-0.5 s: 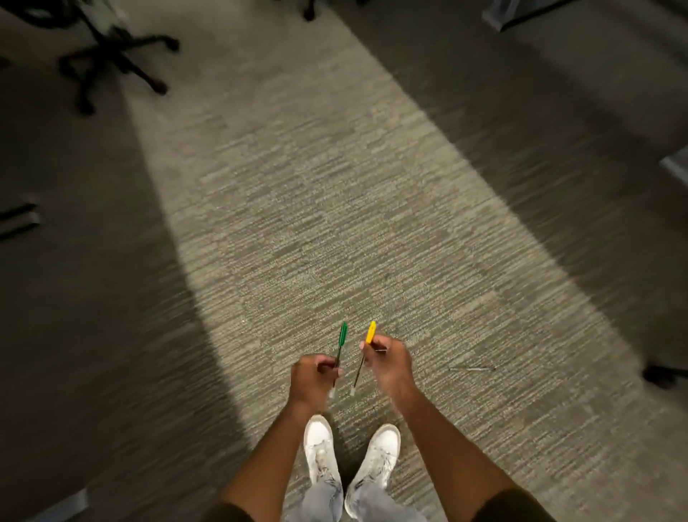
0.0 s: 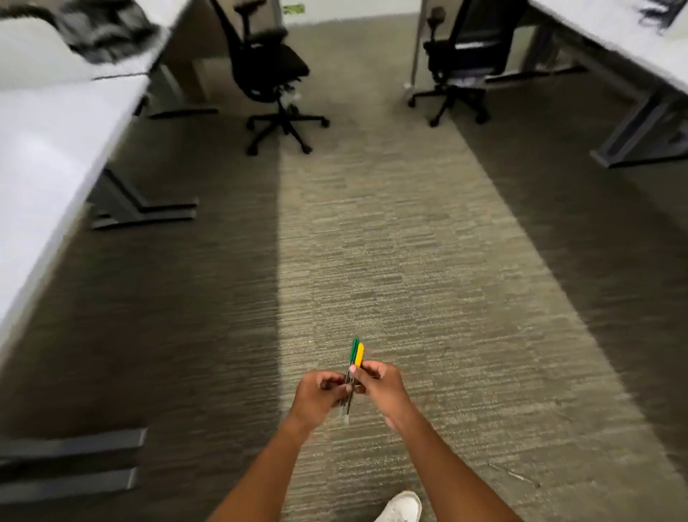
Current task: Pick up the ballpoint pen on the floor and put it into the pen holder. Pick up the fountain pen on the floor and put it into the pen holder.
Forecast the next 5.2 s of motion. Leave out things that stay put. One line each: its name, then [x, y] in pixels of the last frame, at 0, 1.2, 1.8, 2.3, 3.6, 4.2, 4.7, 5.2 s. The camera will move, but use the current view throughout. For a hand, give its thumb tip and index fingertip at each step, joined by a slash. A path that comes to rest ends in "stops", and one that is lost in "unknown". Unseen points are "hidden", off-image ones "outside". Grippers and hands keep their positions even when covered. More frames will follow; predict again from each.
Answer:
green-capped pen: [351, 366] outside outside outside outside outside hidden hidden
yellow-capped pen: [355, 375] outside outside outside outside outside hidden hidden
left hand: [346, 394]/[348, 392] outside outside outside outside outside outside/[317, 445] [574, 508]/[566, 428]
right hand: [350, 370]/[350, 375] outside outside outside outside outside/[17, 374] outside/[427, 485] outside

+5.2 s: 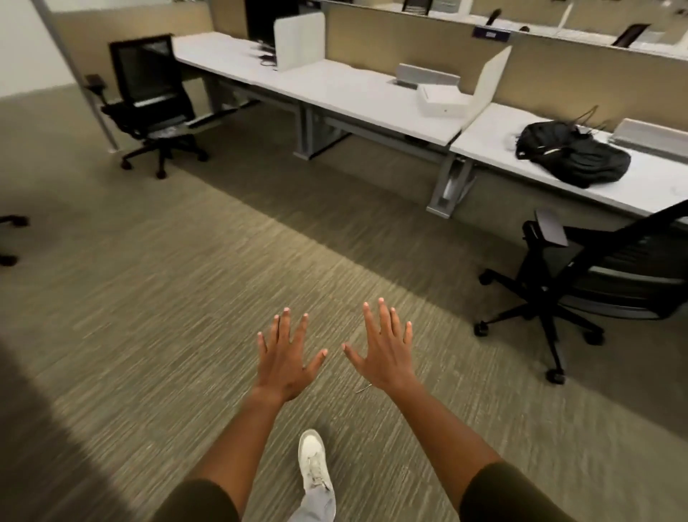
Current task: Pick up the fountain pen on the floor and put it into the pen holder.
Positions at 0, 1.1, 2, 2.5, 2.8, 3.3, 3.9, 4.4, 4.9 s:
slim dark metallic pen: [364, 387] [364, 387] [373, 388] [380, 362] [389, 329] [348, 281] [235, 362] outside hidden
left hand: [325, 351]/[303, 314] [357, 333]/[349, 318] [356, 369]/[351, 358] [364, 350]/[358, 336] [369, 324]/[360, 308] [335, 292]/[312, 280] [194, 436]/[138, 432] outside unknown
right hand: [343, 346]/[369, 305] [371, 349]/[380, 335] [371, 392]/[368, 383] [382, 366]/[378, 355] [390, 336]/[385, 325] [350, 280]/[347, 280] [237, 364]/[235, 362] outside unknown

